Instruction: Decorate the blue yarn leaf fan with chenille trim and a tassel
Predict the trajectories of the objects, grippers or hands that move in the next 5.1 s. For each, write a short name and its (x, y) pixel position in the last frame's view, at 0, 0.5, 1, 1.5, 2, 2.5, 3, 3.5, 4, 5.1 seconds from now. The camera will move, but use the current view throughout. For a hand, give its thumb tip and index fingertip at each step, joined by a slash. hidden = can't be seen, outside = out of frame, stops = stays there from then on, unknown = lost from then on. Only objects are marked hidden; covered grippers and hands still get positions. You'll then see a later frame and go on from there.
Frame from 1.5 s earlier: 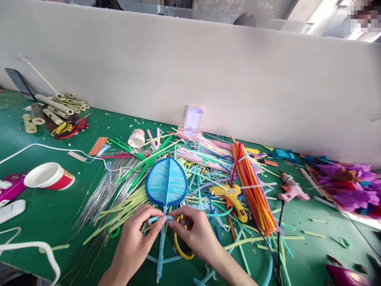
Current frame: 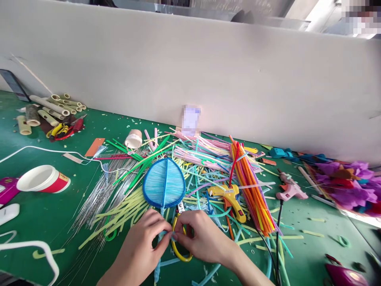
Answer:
small light blue chenille coil: (173, 234) (171, 214) (171, 223) (171, 212) (169, 213) (173, 234) (172, 216) (171, 218) (161, 207) (163, 207)
left hand: (168, 228)/(169, 237) (169, 217)/(169, 220) (168, 219)/(171, 226) (166, 213)/(168, 216) (165, 215)/(167, 221) (167, 229)/(168, 239) (166, 218)/(167, 227) (165, 213)/(168, 213) (155, 207)/(153, 216) (159, 210)/(158, 217)
right hand: (177, 236)/(178, 240) (175, 211)/(177, 218) (171, 224)/(174, 229) (174, 212)/(177, 219) (171, 210)/(174, 217) (180, 235)/(180, 237) (170, 219)/(177, 221) (172, 217)/(175, 222) (168, 209)/(166, 204) (168, 209)/(165, 204)

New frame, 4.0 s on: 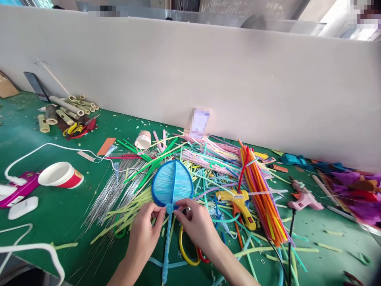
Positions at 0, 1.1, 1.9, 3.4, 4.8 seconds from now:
small light blue chenille coil: (170, 208) (171, 209) (188, 225) (187, 214) (196, 209)
scissors with red and yellow handles: (189, 237) (189, 237) (189, 237) hidden (219, 250)
left hand: (164, 209)/(161, 217) (168, 212)/(166, 218) (186, 227)/(185, 236) (191, 215)/(184, 224) (202, 214)/(197, 224)
right hand: (176, 211)/(174, 206) (176, 211)/(173, 206) (191, 230)/(190, 232) unknown

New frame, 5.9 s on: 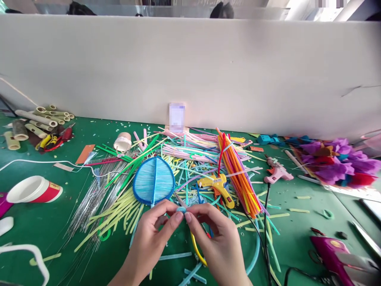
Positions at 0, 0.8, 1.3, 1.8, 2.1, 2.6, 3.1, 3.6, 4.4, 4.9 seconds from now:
small light blue chenille coil: (182, 210) (183, 210) (183, 212) (177, 208) (177, 212) (168, 207) (157, 208) (139, 205) (134, 202) (156, 205)
yellow hot glue gun: (217, 185) (217, 185) (217, 185) (217, 185) (217, 185) (217, 185) (217, 185) (231, 184) (216, 190) (239, 204)
left hand: (183, 212)/(184, 217) (181, 208)/(179, 210) (182, 211)/(179, 216) (177, 204)/(175, 212) (178, 207)/(176, 213) (166, 201)/(166, 209) (156, 205)/(155, 211) (138, 202)/(138, 207) (130, 199)/(133, 205) (151, 199)/(157, 203)
right hand: (187, 215)/(185, 215) (190, 219)/(186, 210) (191, 215)/(185, 215) (184, 207)/(178, 209) (176, 211)/(179, 217) (175, 205)/(172, 210) (189, 202)/(191, 198) (222, 189)/(237, 187) (210, 201)/(219, 207) (237, 217)/(242, 216)

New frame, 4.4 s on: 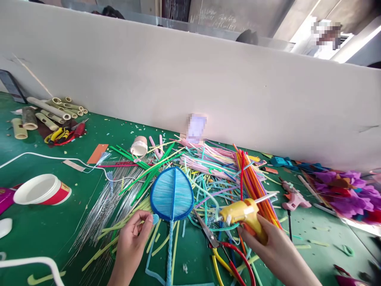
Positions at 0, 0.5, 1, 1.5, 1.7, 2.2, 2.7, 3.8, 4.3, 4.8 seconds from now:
small light blue chenille coil: (155, 218) (187, 227) (214, 200) (155, 206) stops
yellow hot glue gun: (245, 214) (267, 233) (294, 243) (208, 217) (203, 216) (200, 215) (201, 214) (200, 217) (203, 212) (202, 213)
left hand: (153, 215)/(152, 220) (182, 220)/(186, 225) (214, 194)/(212, 198) (152, 204)/(152, 207) stops
right hand: (239, 226)/(247, 234) (268, 249)/(269, 247) (280, 255)/(294, 262) (211, 226)/(215, 233) (208, 225)/(210, 230) (205, 225)/(206, 225) (208, 224)/(208, 228) (209, 228)/(206, 228) (204, 221)/(212, 228) (206, 223)/(208, 223)

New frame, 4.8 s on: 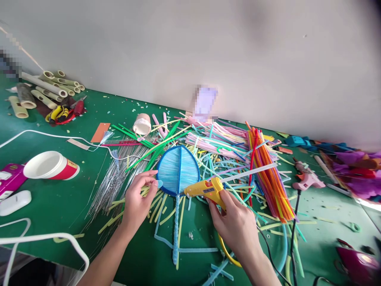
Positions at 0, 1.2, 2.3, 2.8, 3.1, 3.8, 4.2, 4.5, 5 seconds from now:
small light blue chenille coil: (160, 184) (162, 185) (161, 183) (161, 184) (167, 191) (176, 194) (176, 196) (177, 196) (179, 200)
yellow hot glue gun: (209, 190) (205, 190) (206, 189) (214, 188) (240, 183) (249, 182) (246, 187) stops
left hand: (156, 181)/(157, 184) (159, 182)/(160, 185) (158, 181)/(159, 184) (158, 181)/(159, 183) (164, 188)/(165, 190) (171, 192)/(172, 196) (172, 192)/(172, 197) (172, 193)/(172, 197) (173, 196)/(174, 201)
right hand: (213, 199)/(215, 199) (211, 198)/(213, 200) (211, 198)/(213, 199) (213, 195)/(219, 197) (233, 190)/(244, 189) (244, 187)/(254, 188) (242, 191)/(255, 190) (245, 194)/(246, 188) (182, 206)/(178, 201)

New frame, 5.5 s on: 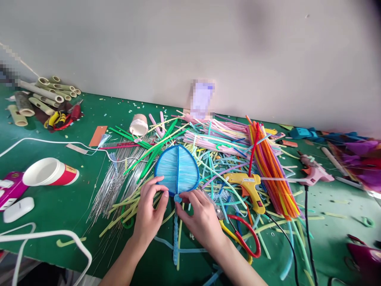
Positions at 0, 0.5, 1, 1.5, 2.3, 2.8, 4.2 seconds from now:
blue yarn leaf fan: (177, 179) (177, 179) (177, 179) (177, 179) (176, 176) (188, 176) (188, 178)
small light blue chenille coil: (178, 199) (176, 196) (177, 197) (177, 197) (182, 197) (208, 209) (210, 209)
left hand: (165, 193)/(168, 192) (171, 195)/(173, 195) (171, 195)/(174, 194) (171, 194)/(173, 195) (160, 158)/(160, 158) (163, 167)/(164, 161) (160, 170)/(151, 152)
right hand: (180, 202)/(179, 200) (180, 199)/(175, 197) (184, 200)/(178, 198) (183, 199)/(177, 196) (198, 208)/(192, 204) (203, 207)/(202, 212) (211, 207)/(205, 214)

